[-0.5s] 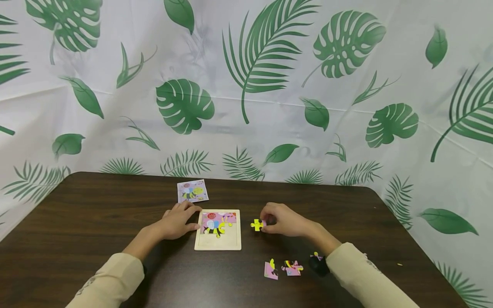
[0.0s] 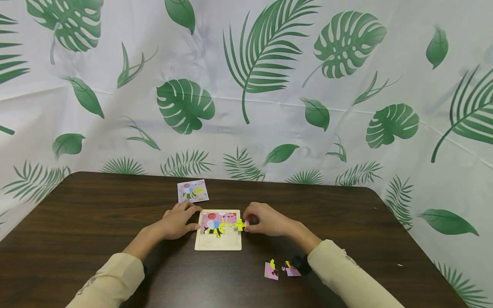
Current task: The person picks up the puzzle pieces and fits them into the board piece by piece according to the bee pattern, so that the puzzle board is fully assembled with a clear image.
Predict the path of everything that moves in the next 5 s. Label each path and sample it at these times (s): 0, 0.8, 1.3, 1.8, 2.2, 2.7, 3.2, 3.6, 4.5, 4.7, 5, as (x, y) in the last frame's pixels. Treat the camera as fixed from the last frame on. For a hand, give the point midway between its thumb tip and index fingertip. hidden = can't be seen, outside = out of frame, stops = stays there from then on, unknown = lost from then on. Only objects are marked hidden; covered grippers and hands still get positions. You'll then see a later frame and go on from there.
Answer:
yellow bee-face puzzle piece: (243, 225) (229, 227) stops
right hand: (247, 226) (235, 228) (234, 229) (235, 228) (234, 229) (234, 229) (236, 229) (237, 229) (245, 229) (252, 232) (262, 239)

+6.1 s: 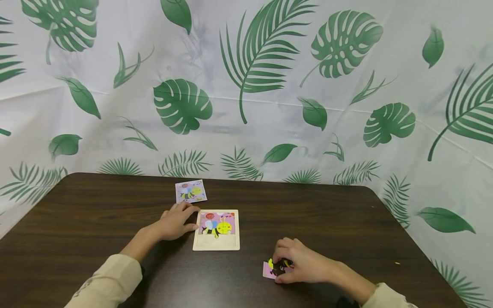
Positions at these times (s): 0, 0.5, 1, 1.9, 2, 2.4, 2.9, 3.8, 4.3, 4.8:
pink corner puzzle piece with bee tail: (270, 269) (269, 267) (268, 266) (268, 267) (268, 266) (266, 262) (261, 246) (234, 239) (219, 239) (207, 238)
right hand: (277, 273) (277, 269) (277, 268) (277, 268) (277, 268) (275, 264) (268, 249) (241, 241) (228, 240) (216, 238)

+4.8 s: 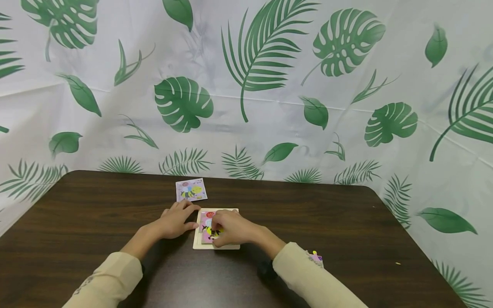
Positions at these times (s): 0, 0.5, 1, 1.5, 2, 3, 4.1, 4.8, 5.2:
right hand: (216, 237) (213, 238) (212, 238) (212, 239) (210, 238) (210, 237) (237, 237) (264, 244) (286, 253)

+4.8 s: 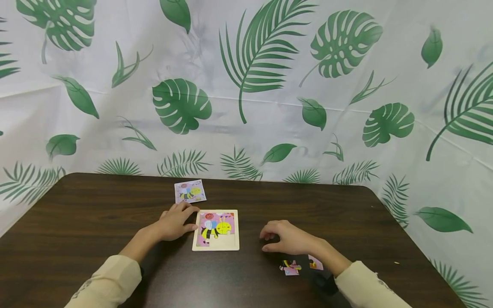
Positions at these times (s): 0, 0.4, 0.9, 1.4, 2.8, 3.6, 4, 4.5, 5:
pink edge puzzle piece with bee stripes: (290, 268) (290, 268) (290, 268) (291, 268) (291, 266) (285, 259) (279, 255) (268, 249) (258, 243)
right hand: (264, 245) (285, 254) (294, 267) (294, 268) (297, 266) (290, 259) (285, 255) (274, 249) (263, 243)

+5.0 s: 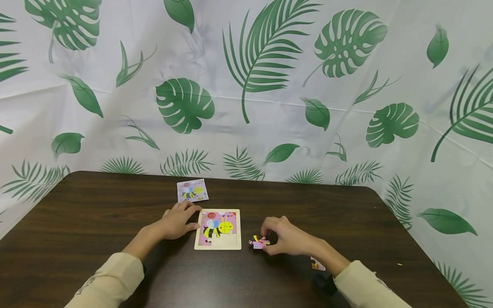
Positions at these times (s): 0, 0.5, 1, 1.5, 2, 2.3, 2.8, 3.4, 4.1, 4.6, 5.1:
pink edge puzzle piece with bee stripes: (260, 243) (245, 239) (232, 238) (224, 240) (219, 240) stops
right hand: (265, 243) (251, 239) (239, 239) (231, 241) (226, 240) (225, 241) stops

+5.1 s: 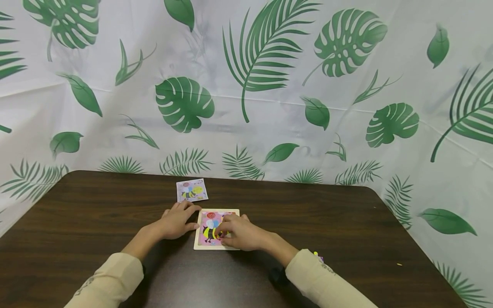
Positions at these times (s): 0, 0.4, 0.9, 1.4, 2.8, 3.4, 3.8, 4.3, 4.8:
right hand: (221, 241) (223, 241) (228, 241) (236, 237) (291, 245) (317, 254) (324, 263) stops

